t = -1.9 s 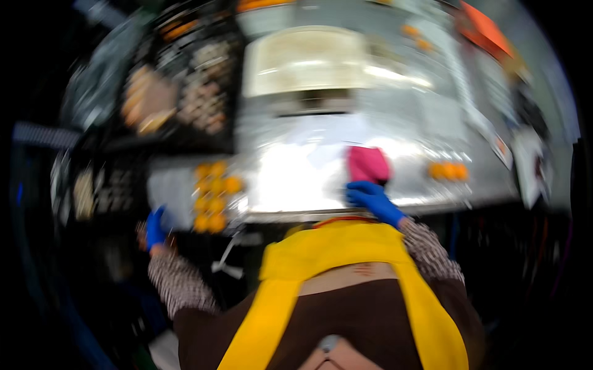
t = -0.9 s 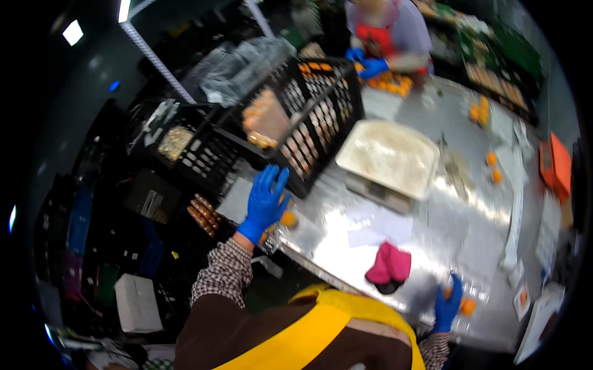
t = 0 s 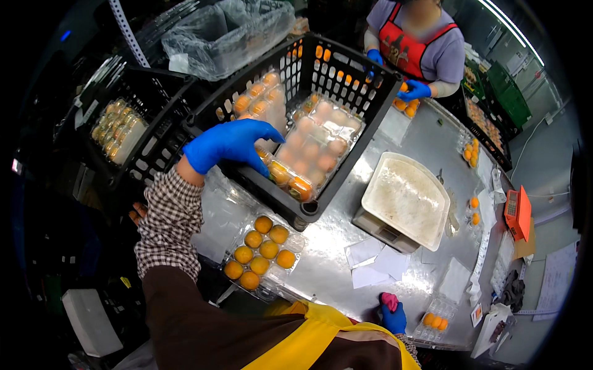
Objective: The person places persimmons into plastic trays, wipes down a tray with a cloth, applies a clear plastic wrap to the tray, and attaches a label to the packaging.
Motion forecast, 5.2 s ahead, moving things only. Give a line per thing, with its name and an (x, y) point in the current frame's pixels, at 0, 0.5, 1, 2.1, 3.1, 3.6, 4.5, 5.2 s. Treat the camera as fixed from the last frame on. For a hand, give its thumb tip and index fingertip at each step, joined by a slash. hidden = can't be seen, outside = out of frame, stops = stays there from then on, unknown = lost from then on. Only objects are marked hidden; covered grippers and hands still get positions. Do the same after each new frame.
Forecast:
pink and black cloth: (389, 301) (393, 304) (392, 305) (466, 321) (455, 335) stops
clear clamshell tray of persimmons: (284, 179) (293, 162) (287, 168) hidden (379, 293) (387, 293) (375, 298) (369, 282)
white foam liner sheet: hidden hidden hidden hidden hidden hidden (369, 288) (364, 276)
left hand: (264, 169)/(281, 140) (284, 148)/(294, 138) (279, 149)/(295, 132) (231, 91)/(296, 29) (356, 280)/(355, 263) (375, 316)/(372, 280) (368, 312)/(388, 305) (331, 292)/(326, 260)
right hand: (384, 306)/(393, 306) (387, 306)/(392, 310) (386, 308)/(393, 309) (462, 320)/(467, 321) (376, 295)/(373, 269) (381, 305)/(380, 286) (397, 303)/(393, 284) (386, 296)/(395, 278)

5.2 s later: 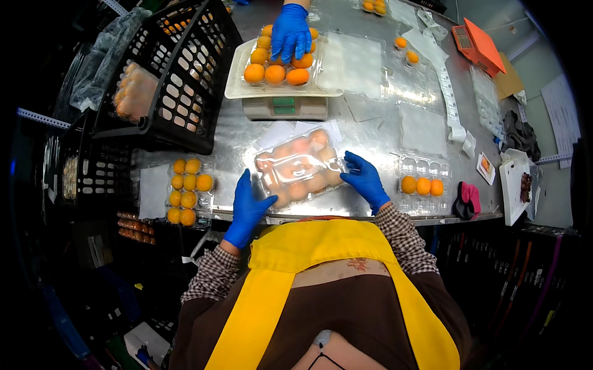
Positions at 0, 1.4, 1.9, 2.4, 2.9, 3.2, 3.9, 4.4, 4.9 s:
clear clamshell tray of persimmons: (299, 168) (301, 168) (290, 166) (298, 161) (299, 157) (298, 155) (310, 164) (300, 165) (303, 167)
white foam liner sheet: (299, 166) (301, 166) (291, 164) (298, 157) (300, 151) (296, 150) (306, 147) (300, 161) (302, 165)
left hand: (273, 197)/(247, 168) (293, 204)/(267, 186) (284, 204)/(256, 186) (299, 197)/(304, 169) (305, 185)/(322, 174) (321, 190)/(337, 183) (285, 161)/(304, 132) (297, 187)/(309, 162) (292, 200)/(256, 175)
right hand: (341, 178)/(345, 155) (338, 192)/(343, 185) (322, 189)/(334, 183) (321, 190)/(332, 186) (324, 184)/(329, 183) (327, 182)/(328, 177) (335, 186)/(339, 185) (332, 196)/(338, 194) (342, 192)/(343, 178)

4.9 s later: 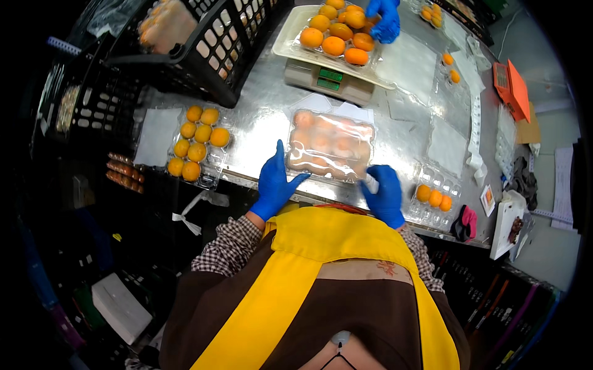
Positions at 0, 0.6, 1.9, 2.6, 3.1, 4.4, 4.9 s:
clear clamshell tray of persimmons: (331, 146) (326, 140) (353, 152) (346, 159) (350, 177) (358, 182) (354, 186)
white foam liner sheet: (331, 144) (332, 133) (354, 115) (346, 120) (357, 139) (337, 142) (346, 148)
yellow-orange persimmon: hidden hidden (371, 174) (375, 180) (366, 206) (368, 204) (370, 205)
orange persimmon: hidden hidden (365, 192) (374, 202) (360, 226) (367, 225) (367, 224)
orange persimmon: hidden hidden (381, 156) (378, 159) (376, 186) stops
left hand: (309, 177)/(279, 141) (301, 168)/(286, 145) (302, 172)/(306, 159) (297, 196)/(312, 185) (291, 208)/(298, 195) (288, 216)/(285, 189) (289, 180)/(293, 163)
right hand: (363, 181)/(369, 169) (309, 159)/(297, 146) (368, 104)/(354, 92) (356, 102)/(343, 93) (362, 113)/(361, 100) (346, 119)/(346, 103) (362, 180)/(364, 167)

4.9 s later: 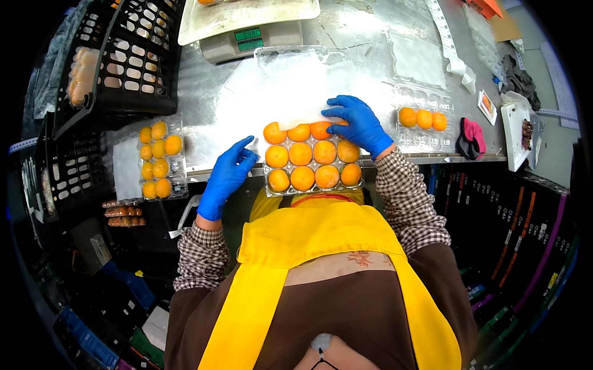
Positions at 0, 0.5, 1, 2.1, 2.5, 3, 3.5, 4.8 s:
white foam liner sheet: (301, 100) (292, 84) (301, 79) stops
yellow-orange persimmon: (347, 151) (347, 151) (347, 151) (349, 149) (358, 141) (325, 152) (310, 148) (367, 118)
left hand: (254, 157)/(253, 138) (249, 157)/(249, 141) (249, 158)/(248, 144) (248, 152)/(248, 140) (292, 150)/(293, 129) (297, 126)/(328, 136) (296, 143)/(311, 117) (315, 159)/(298, 101)
right hand: (332, 127)/(328, 112) (327, 88)/(323, 80) (350, 113)/(350, 96) (354, 156)/(353, 134) (371, 142)/(355, 126) (338, 164)/(336, 125) (325, 177)/(338, 124) (361, 130)/(394, 93)

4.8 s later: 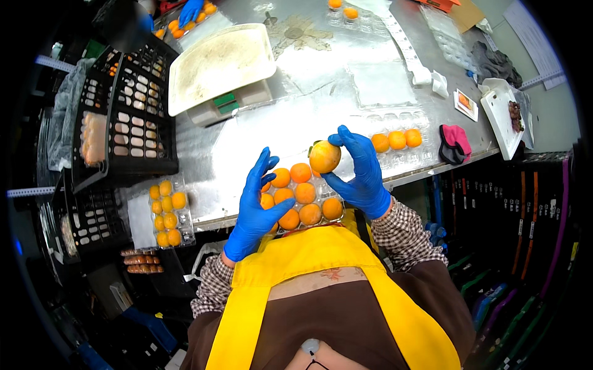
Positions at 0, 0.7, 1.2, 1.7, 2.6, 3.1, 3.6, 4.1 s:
yellow-orange persimmon: (324, 157) (378, 27) (363, 23) (366, 16) stops
orange persimmon: (332, 208) (332, 208) (332, 208) (332, 208) (332, 207) (320, 198) (326, 171) (361, 154)
left hand: (292, 200)/(268, 153) (224, 216)/(207, 208) (224, 221)/(210, 212) (223, 218)/(210, 209) (235, 205)/(212, 189) (277, 205)/(264, 178) (330, 189)/(308, 145) (341, 176)/(346, 133)
right hand: (327, 168)/(341, 129) (377, 33)/(379, 18) (363, 27)/(360, 16) (381, 35)/(382, 11) (339, 219)/(333, 192) (330, 207)/(329, 167) (338, 189)/(353, 135) (363, 163)/(339, 137)

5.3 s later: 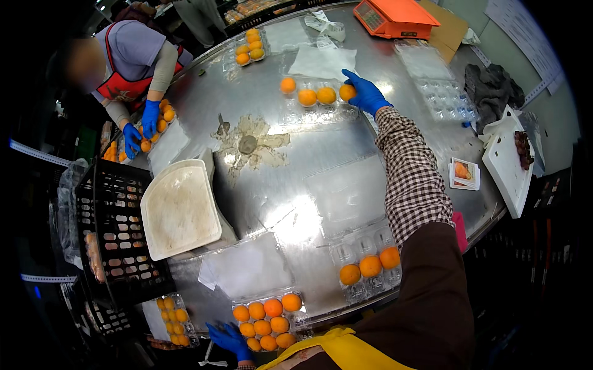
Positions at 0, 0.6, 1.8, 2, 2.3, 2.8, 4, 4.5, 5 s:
orange persimmon: (292, 302) (292, 302) (282, 305) (287, 305) (288, 306) (282, 314) (299, 305) (339, 249) (350, 237)
left hand: (224, 324)/(207, 323) (228, 320)/(211, 316) (224, 331)/(207, 321) (225, 330)/(210, 318) (237, 329)/(222, 317) (258, 325)/(252, 307) (276, 299)/(286, 288) (203, 316)/(208, 305) (203, 324)/(208, 314)
right hand: (348, 99)/(342, 70) (344, 113)/(336, 86) (289, 312)/(282, 288) (297, 307)/(286, 293) (305, 299)/(284, 300) (288, 323)/(286, 294) (304, 314)/(302, 287) (346, 255)/(339, 233) (357, 244)/(348, 223)

